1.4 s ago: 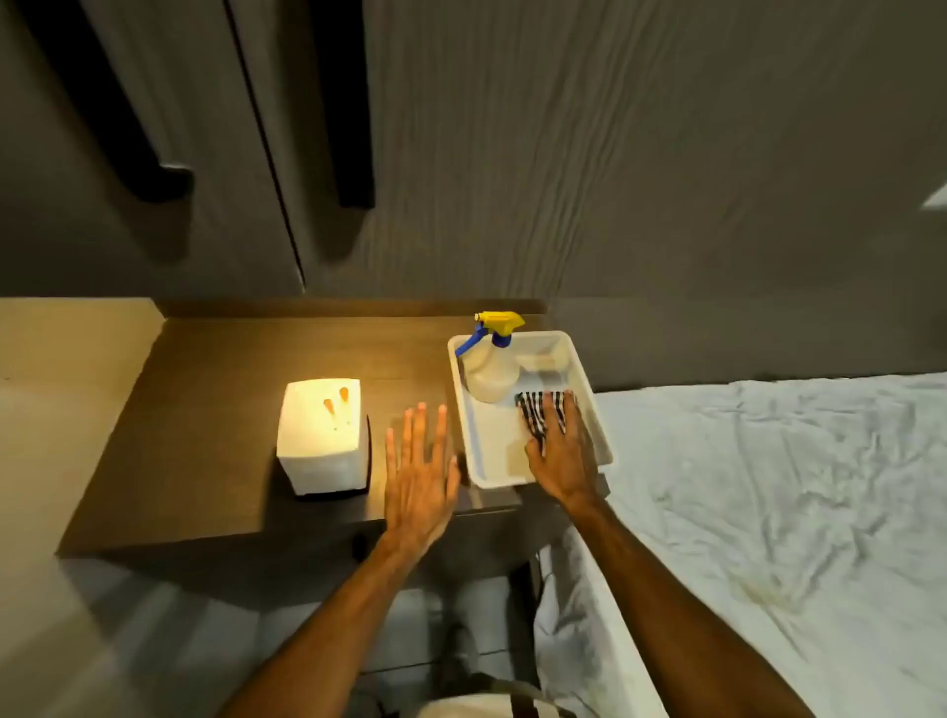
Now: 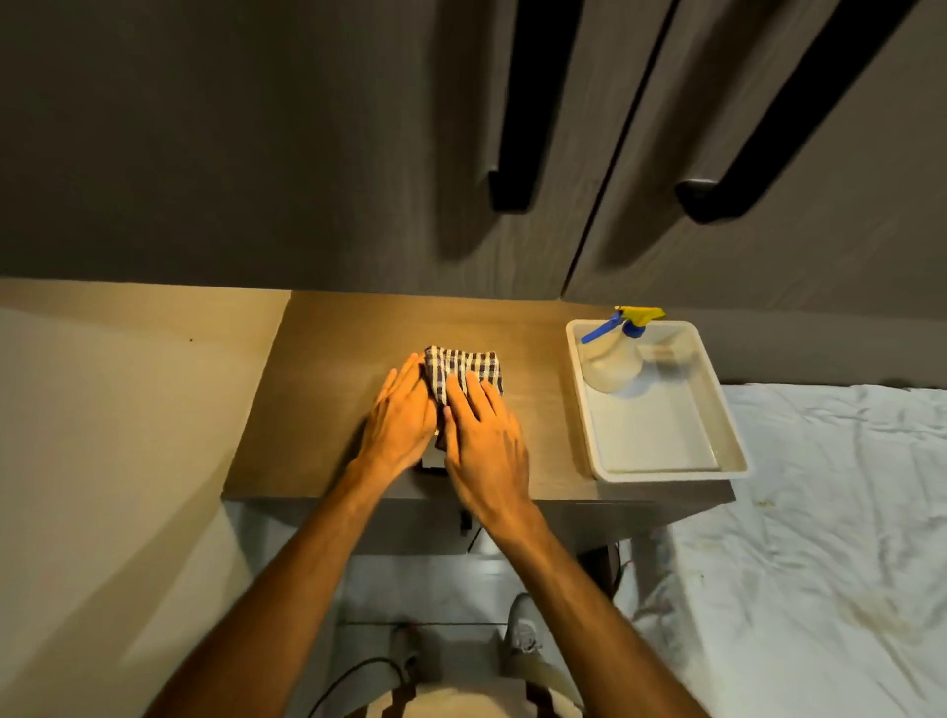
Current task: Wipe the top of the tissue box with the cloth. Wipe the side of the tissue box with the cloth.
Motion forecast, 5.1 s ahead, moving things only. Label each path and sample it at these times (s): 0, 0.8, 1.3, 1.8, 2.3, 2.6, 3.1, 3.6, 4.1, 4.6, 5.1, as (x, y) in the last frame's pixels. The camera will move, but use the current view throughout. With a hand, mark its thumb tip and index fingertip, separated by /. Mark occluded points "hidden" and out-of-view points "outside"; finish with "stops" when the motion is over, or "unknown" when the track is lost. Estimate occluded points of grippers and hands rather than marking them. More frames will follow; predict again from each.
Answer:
black and white checkered cloth: (463, 376) (479, 348) (477, 355) (483, 358) (484, 356) (465, 365) (469, 358) (473, 354) (478, 354) (479, 360) (541, 455)
left hand: (436, 390)/(437, 361) (432, 388)/(425, 356) (433, 389)/(426, 357) (433, 388)/(427, 356) (433, 387)/(427, 354) (437, 394)/(429, 358) (433, 390)/(429, 356) (432, 386)/(429, 357) (435, 387)/(427, 356) (434, 386)/(429, 357) (457, 376)/(445, 338)
right hand: (449, 411)/(453, 373) (469, 372)/(475, 339) (467, 379)/(476, 345) (468, 383)/(481, 348) (470, 383)/(485, 348) (452, 399)/(456, 357) (456, 390)/(465, 349) (463, 386)/(466, 345) (469, 379)/(471, 342) (470, 390)/(472, 353) (548, 445)/(540, 432)

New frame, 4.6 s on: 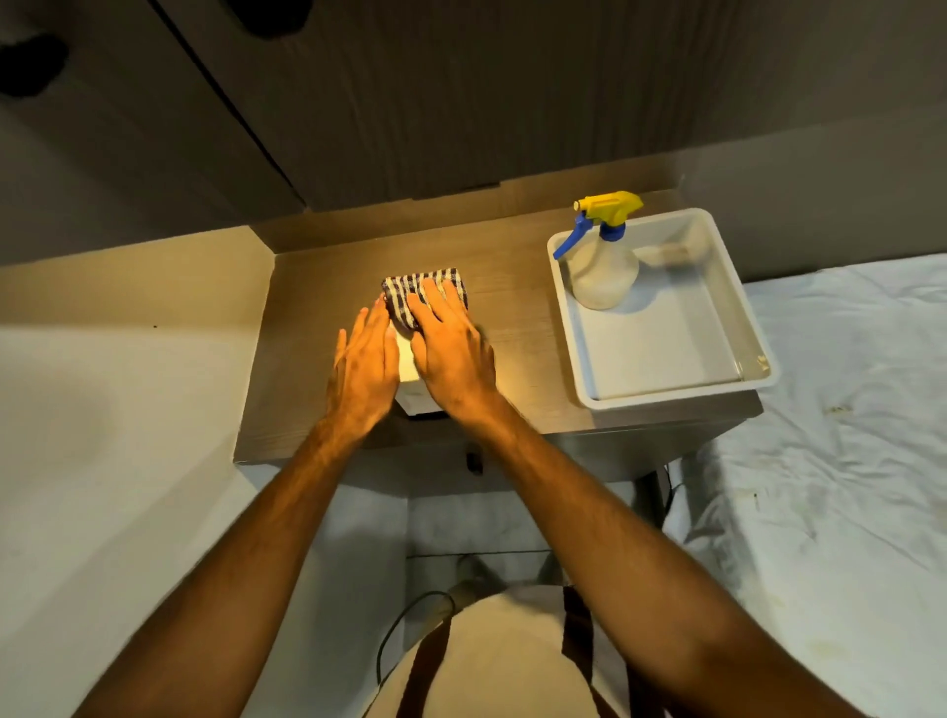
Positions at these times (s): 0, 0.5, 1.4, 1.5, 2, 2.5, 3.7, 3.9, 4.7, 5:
black and white checkered cloth: (425, 298) (511, 389) (473, 355) (466, 341) (470, 353) (468, 352) (459, 311) (472, 358) (460, 312) (470, 371)
left hand: (386, 333)/(385, 303) (406, 319)/(392, 280) (434, 314)/(426, 282) stops
right hand: (419, 331)/(418, 291) (516, 377)/(511, 364) (470, 358)/(471, 340) (463, 349)/(463, 326) (463, 357)/(466, 336) (463, 358)/(462, 343) (463, 320)/(452, 311) (471, 359)/(470, 346) (463, 322)/(457, 311) (470, 368)/(470, 358)

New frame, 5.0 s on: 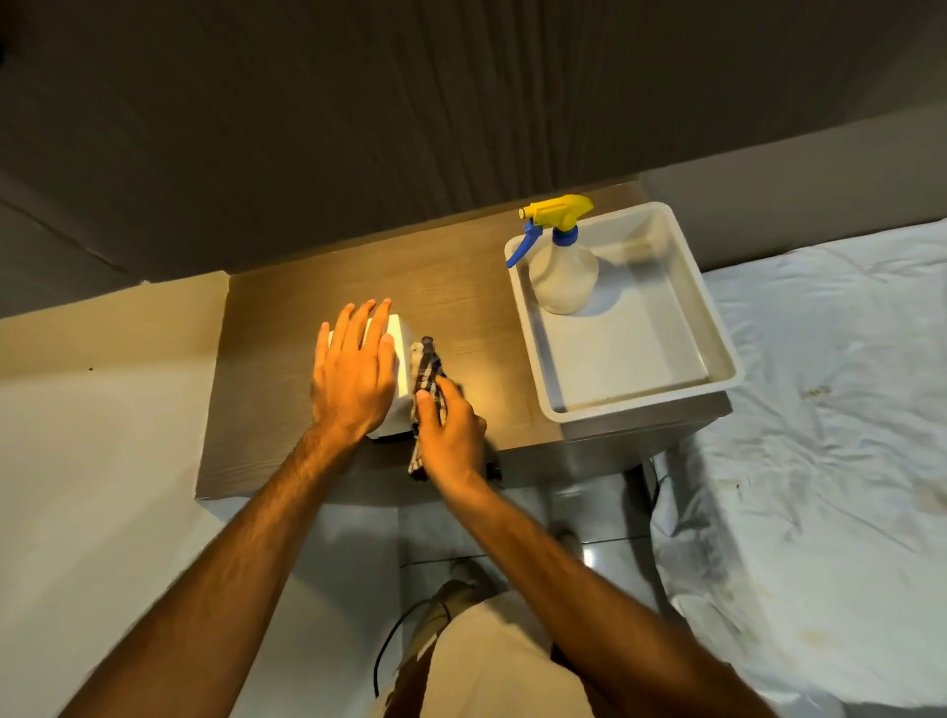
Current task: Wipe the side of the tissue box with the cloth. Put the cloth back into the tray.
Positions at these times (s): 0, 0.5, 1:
black and white checkered cloth: (426, 392) (654, 282) (644, 329)
left hand: (384, 338)/(378, 303) (496, 363)/(498, 320) (522, 377)/(494, 340)
right hand: (425, 391)/(427, 378) (660, 306)/(659, 291) (642, 359)/(648, 326)

